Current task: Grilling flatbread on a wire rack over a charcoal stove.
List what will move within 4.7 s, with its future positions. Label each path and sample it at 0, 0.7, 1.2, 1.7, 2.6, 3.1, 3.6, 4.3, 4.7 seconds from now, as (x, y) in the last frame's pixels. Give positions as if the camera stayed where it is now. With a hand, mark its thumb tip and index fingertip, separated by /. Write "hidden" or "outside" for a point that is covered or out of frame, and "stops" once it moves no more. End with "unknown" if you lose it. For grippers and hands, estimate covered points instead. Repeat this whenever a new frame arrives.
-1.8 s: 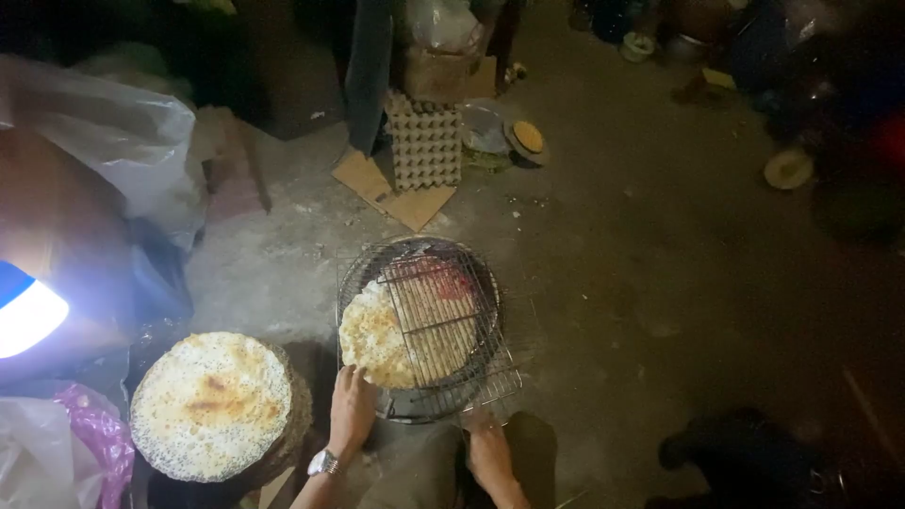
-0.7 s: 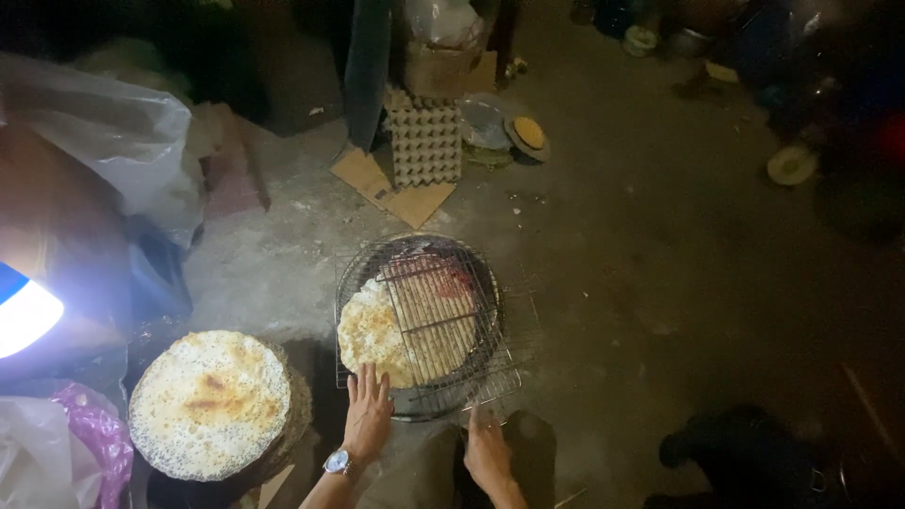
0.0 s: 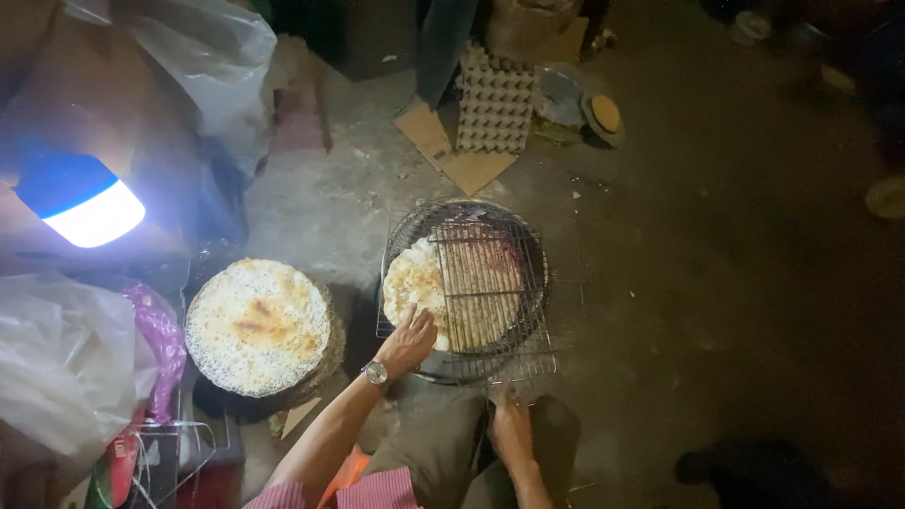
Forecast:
toasted round flatbread: (450, 293) (452, 288) (449, 290) (449, 291) (480, 290) (476, 309) (473, 293) (477, 303) (477, 303)
wire rack with handle: (489, 300) (489, 300) (486, 302) (486, 304) (541, 206) (511, 260) (508, 248) (493, 298) (492, 299)
left hand: (428, 337)/(431, 323) (428, 354)/(433, 316) (434, 354)/(432, 309) (433, 352)/(430, 310) (427, 281)/(425, 276) (426, 353)/(425, 330) (434, 347)/(436, 327) (416, 348)/(426, 348) (420, 364)/(429, 371)
right hand: (499, 413)/(506, 380) (499, 410)/(509, 374) (498, 411)/(504, 378) (500, 412)/(504, 378) (607, 219)/(635, 185) (543, 328)/(559, 288) (541, 314)/(557, 274) (497, 410)/(502, 374) (495, 408)/(502, 372)

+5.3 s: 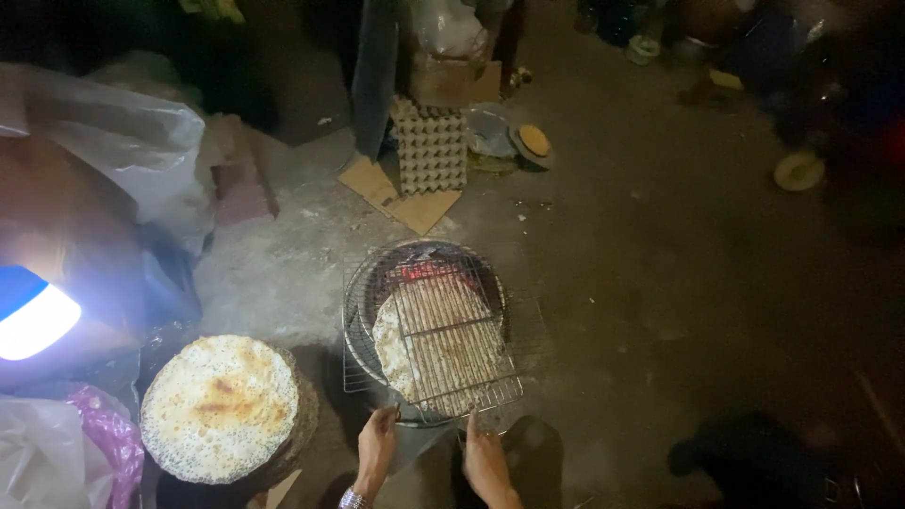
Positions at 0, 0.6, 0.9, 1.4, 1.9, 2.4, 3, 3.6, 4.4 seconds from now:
toasted round flatbread: (438, 344) (438, 344) (438, 344) (438, 344) (437, 331) (452, 336) (428, 323) stops
wire rack with handle: (454, 336) (454, 338) (454, 337) (454, 336) (453, 313) (463, 238) (447, 323) (453, 336) (455, 332)
left hand: (393, 419)/(393, 413) (394, 418)/(392, 411) (392, 423)/(390, 411) (398, 413)/(382, 382) (418, 378)/(427, 356) (407, 367)/(413, 336) (379, 333)/(371, 338) (371, 405)/(365, 401) (375, 425)/(374, 421)
right hand: (476, 444)/(478, 404) (473, 448)/(475, 408) (474, 450)/(476, 409) (470, 450)/(476, 410) (487, 390)/(501, 345) (518, 245)/(534, 203) (489, 405)/(476, 424) (479, 440)/(475, 403) (462, 445)/(475, 406)

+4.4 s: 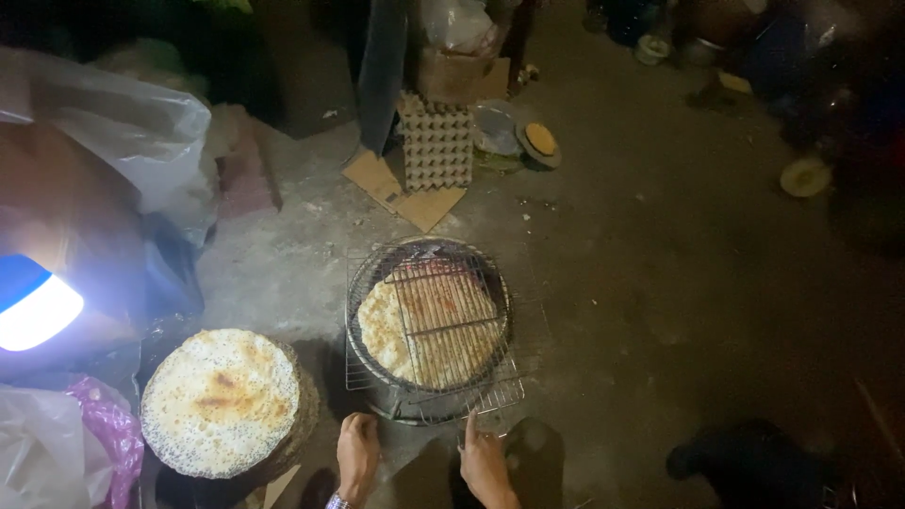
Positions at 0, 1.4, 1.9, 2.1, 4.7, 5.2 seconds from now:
toasted round flatbread: (428, 327) (428, 327) (428, 327) (428, 324) (198, 392) (198, 392)
wire rack with handle: (455, 334) (454, 335) (455, 328) (453, 313) (480, 339) (480, 339)
left hand: (373, 426)/(373, 422) (384, 426)/(379, 420) (398, 417)/(384, 393) (421, 401)/(415, 365) outside outside
right hand: (461, 447)/(474, 409) (462, 449)/(474, 410) (463, 444)/(476, 406) (478, 423)/(488, 381) unknown

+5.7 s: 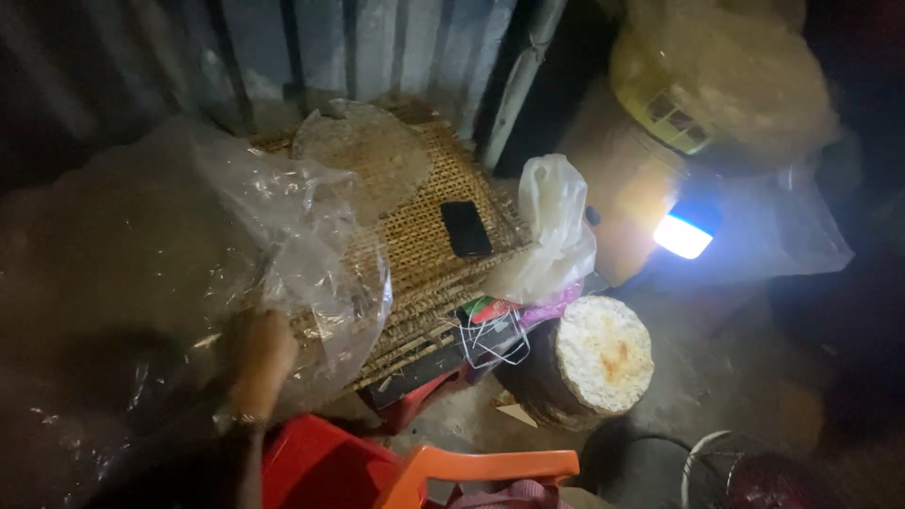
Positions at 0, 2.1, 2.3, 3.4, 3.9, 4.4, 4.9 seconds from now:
translucent raw flatbread sheet: hidden (555, 312) (690, 442) (725, 474) (714, 485) (700, 485) (703, 426)

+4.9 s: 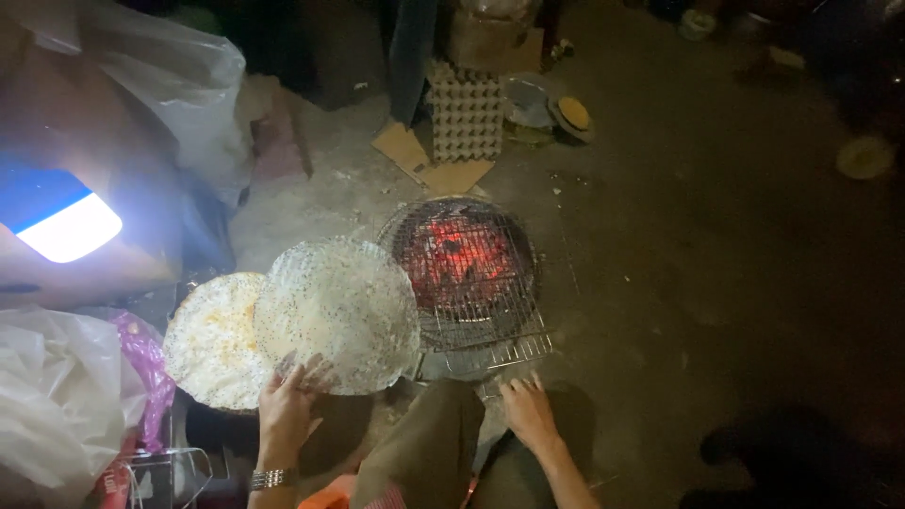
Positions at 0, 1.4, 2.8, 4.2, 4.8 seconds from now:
translucent raw flatbread sheet: (338, 315) (452, 272) stops
left hand: (298, 371)/(297, 355) (394, 332)/(401, 334) (390, 342)/(397, 340) stops

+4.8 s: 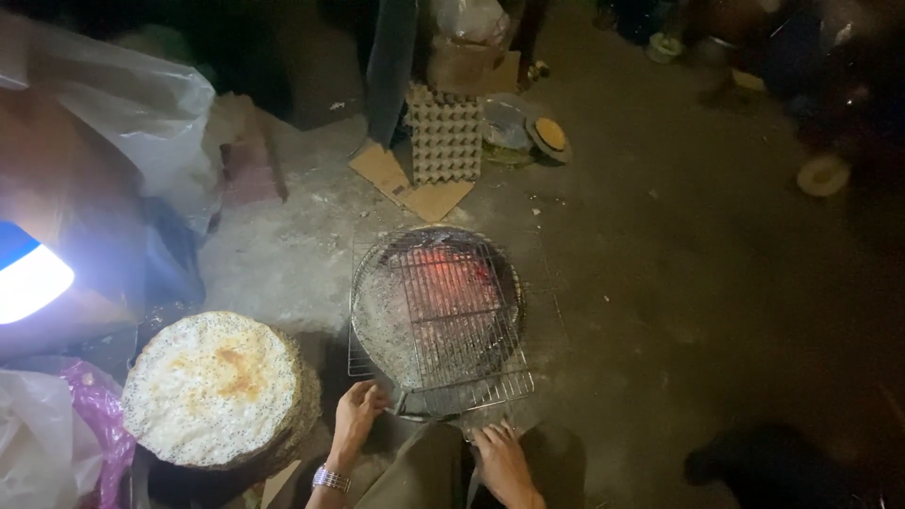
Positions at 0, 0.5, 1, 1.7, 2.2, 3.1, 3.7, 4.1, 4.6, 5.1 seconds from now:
left hand: (374, 391)/(379, 385) (374, 392)/(378, 386) (374, 392)/(378, 387) (375, 393)/(378, 389) (376, 393)/(379, 389) (377, 395)/(377, 389) (378, 395)/(378, 389) (379, 396)/(379, 390) (379, 397)/(379, 390) (400, 402)/(398, 374)

